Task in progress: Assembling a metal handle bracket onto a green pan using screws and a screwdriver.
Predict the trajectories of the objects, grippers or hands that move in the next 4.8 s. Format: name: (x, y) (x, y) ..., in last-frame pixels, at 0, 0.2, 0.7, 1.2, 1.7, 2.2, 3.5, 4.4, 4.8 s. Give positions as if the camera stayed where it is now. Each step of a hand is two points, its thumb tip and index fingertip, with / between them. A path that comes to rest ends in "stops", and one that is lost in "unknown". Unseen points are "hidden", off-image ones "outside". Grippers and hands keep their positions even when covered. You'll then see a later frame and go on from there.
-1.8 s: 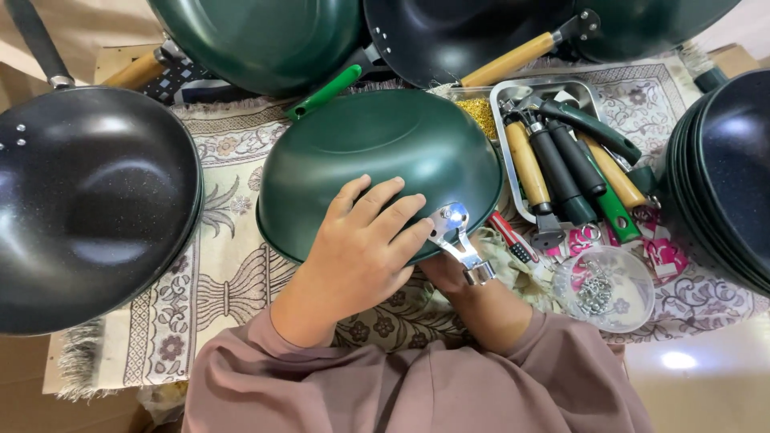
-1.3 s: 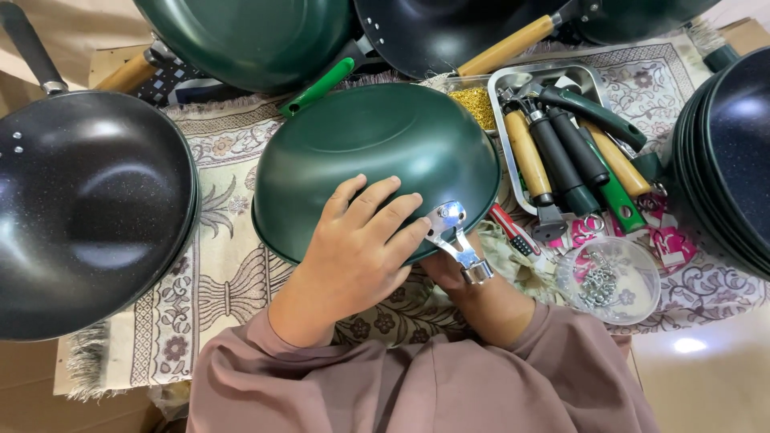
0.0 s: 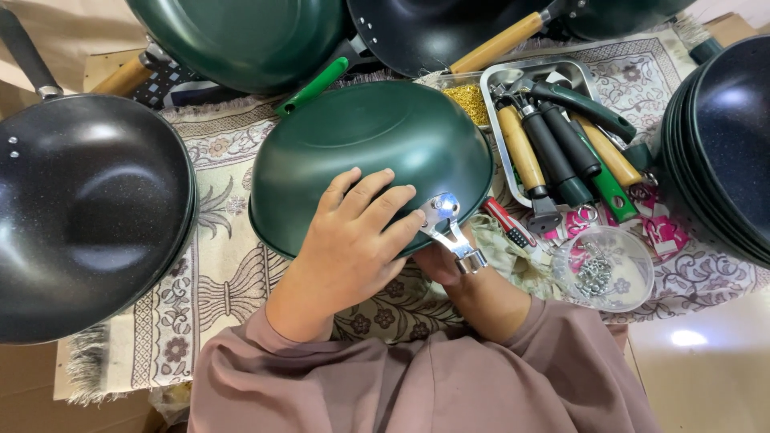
green pan without a handle: (371, 162) (371, 163) (371, 165) (374, 171) (360, 175) (366, 174) (397, 185) (393, 182) (388, 183)
metal handle bracket: (450, 230) (451, 231) (454, 231) (459, 231) (449, 236) (451, 233) (424, 263) stops
left hand: (404, 235)/(418, 218) (405, 239)/(419, 219) (406, 233)/(423, 218) (421, 224)/(430, 222) (416, 224)/(419, 223) (412, 229)/(414, 227) (397, 281)/(386, 248) (388, 284)/(380, 247) (390, 282)/(384, 246)
right hand: (456, 237)/(442, 224) (448, 225)/(431, 211) (459, 224)/(434, 210) (456, 232)/(445, 234) (426, 226)/(416, 233) (431, 234)/(417, 244) (612, 267)/(592, 260) (580, 272)/(571, 263) (572, 265)/(569, 263)

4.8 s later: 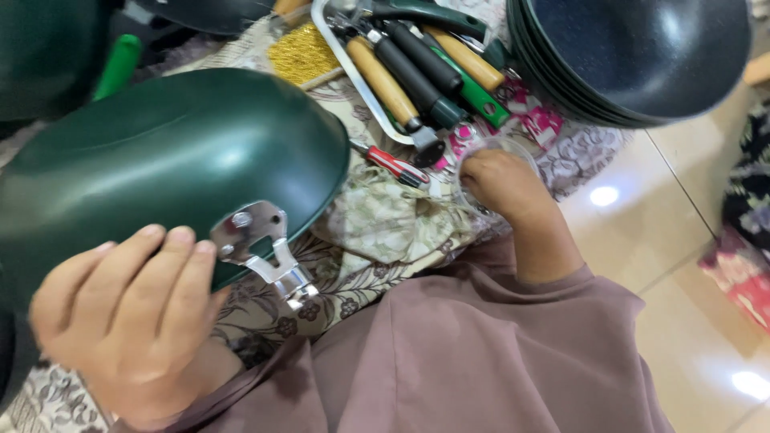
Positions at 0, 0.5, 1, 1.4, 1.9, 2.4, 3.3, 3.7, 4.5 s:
green pan without a handle: (172, 177) (65, 242) (31, 260) (12, 258) (14, 255) (21, 251) (10, 253) (13, 251) (18, 251)
metal handle bracket: (265, 251) (229, 288) (208, 300) (207, 306) (228, 293) stops
small silver nut: hidden hidden (280, 239) (216, 257) (205, 255) (199, 265) hidden hidden hidden
left hand: (223, 294)/(211, 252) (177, 275)/(175, 280) (160, 292)/(158, 275) (169, 298)/(164, 277) (169, 295)/(167, 273) (175, 289)/(170, 274) (154, 276)/(160, 283) (165, 283)/(163, 277) (167, 286)/(169, 282)
right hand: (467, 179)/(465, 179) (469, 179)/(460, 181) (282, 231)/(278, 235) (212, 259)/(228, 245) (206, 265)/(226, 247) (195, 269)/(214, 255) (202, 266)/(210, 249) (194, 273)/(209, 254) (196, 272)/(208, 261)

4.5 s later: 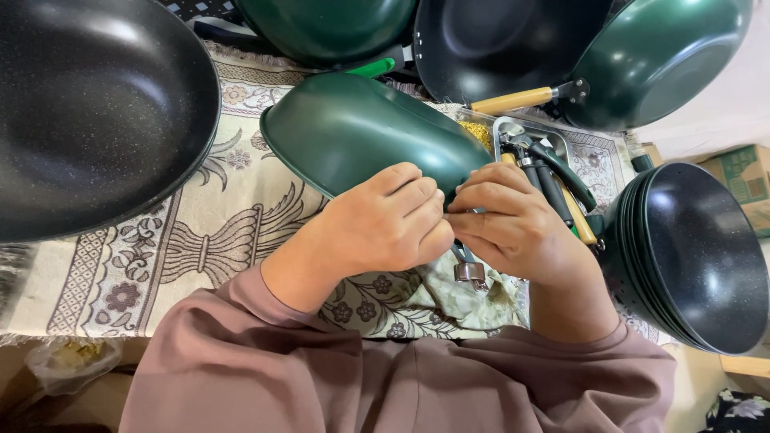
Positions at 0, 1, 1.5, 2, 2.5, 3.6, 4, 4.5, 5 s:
right hand: (447, 226)/(450, 225) (451, 224)/(452, 222) (443, 224)/(454, 218) (446, 222)/(457, 218) (448, 233)/(455, 218) (463, 220)/(459, 215) (462, 210)/(456, 212) (453, 215)/(453, 218) (448, 219)/(450, 219)

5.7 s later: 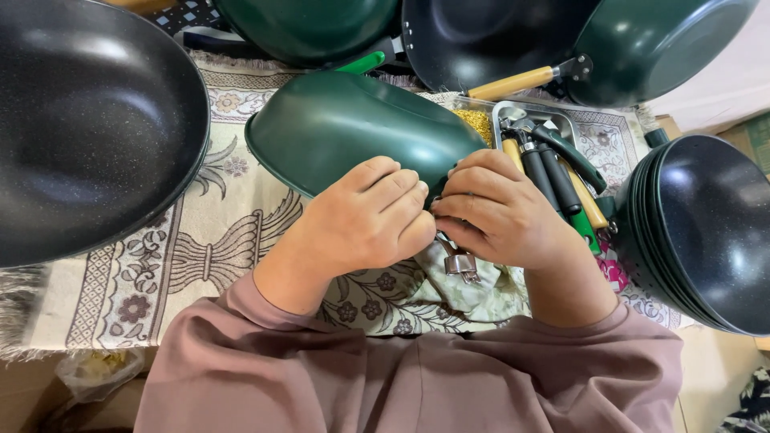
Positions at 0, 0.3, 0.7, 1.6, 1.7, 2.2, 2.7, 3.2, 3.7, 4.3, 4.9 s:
right hand: (434, 217)/(440, 211) (433, 227)/(442, 206) (433, 226)/(440, 209) (431, 226)/(438, 208) (433, 228)/(437, 205) (432, 225)/(437, 206) (435, 213)/(432, 208) (439, 215)/(430, 211) (449, 212)/(439, 215) (450, 211)/(434, 214) (429, 222)/(435, 212)

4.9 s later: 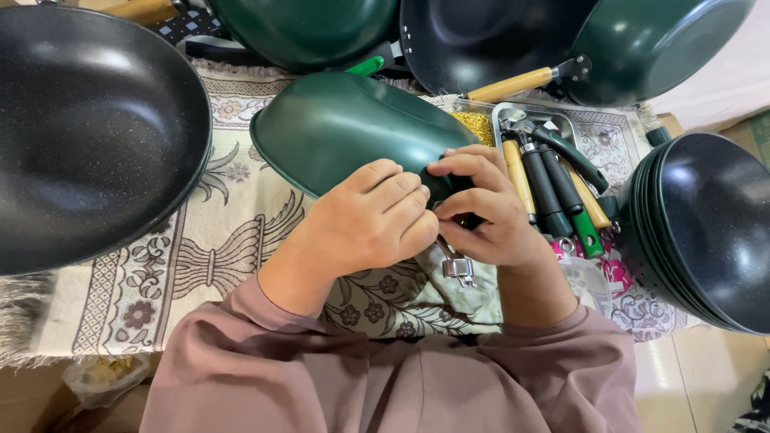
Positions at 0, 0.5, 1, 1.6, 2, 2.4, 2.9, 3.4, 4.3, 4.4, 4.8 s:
green pan without a handle: (368, 144) (368, 144) (369, 146) (381, 147) (396, 160) (421, 169) (412, 175) (411, 176) (413, 169) stops
metal handle bracket: (450, 248) (451, 247) (451, 249) (453, 252) (454, 251) (461, 262) (441, 271) (440, 272) (446, 269) (453, 266) (454, 263)
left hand: (436, 210)/(418, 216) (435, 212)/(419, 215) (438, 214)/(420, 217) (439, 210)/(436, 209) (426, 214)/(455, 209) (433, 229)/(459, 224) (395, 252)/(449, 230) (391, 256)/(448, 231) (400, 266)/(453, 229) (406, 243)/(453, 227) (411, 228)/(453, 222)
right hand: (431, 222)/(436, 212) (434, 222)/(435, 216) (436, 220)/(435, 217) (439, 225)/(439, 221) (551, 248)/(551, 239) (598, 284)/(594, 279) (582, 288)/(571, 280) (558, 290)/(544, 280) (539, 293)/(545, 293) stops

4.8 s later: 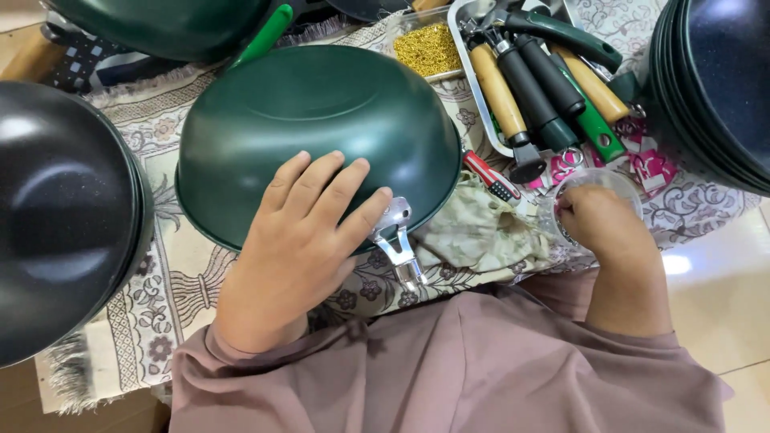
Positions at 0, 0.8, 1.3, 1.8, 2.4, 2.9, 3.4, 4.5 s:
green pan without a handle: (319, 147) (323, 144) (326, 143) (310, 145) (297, 150) (307, 138) (312, 140) (334, 140)
metal handle bracket: (397, 242) (397, 236) (395, 235) (384, 232) (373, 223) (369, 219) (374, 221) (395, 202)
small silver nut: hidden hidden (365, 224) hidden hidden hidden hidden (365, 200)
small silver screw: hidden hidden hidden hidden (445, 208) hidden hidden (402, 174)
left hand: (339, 216)/(383, 196) (344, 222)/(380, 189) (350, 217)/(378, 191) (329, 228)/(366, 186) (324, 213)/(368, 191) (325, 215)/(361, 188) (328, 216)/(366, 190) (389, 337)/(396, 312)
right hand: (565, 211)/(571, 214) (602, 200)/(586, 195) (567, 229)/(567, 223) (566, 226)/(568, 225) (446, 216)/(444, 206) (388, 193)/(380, 165) (396, 192)/(378, 167) (421, 183)/(404, 190)

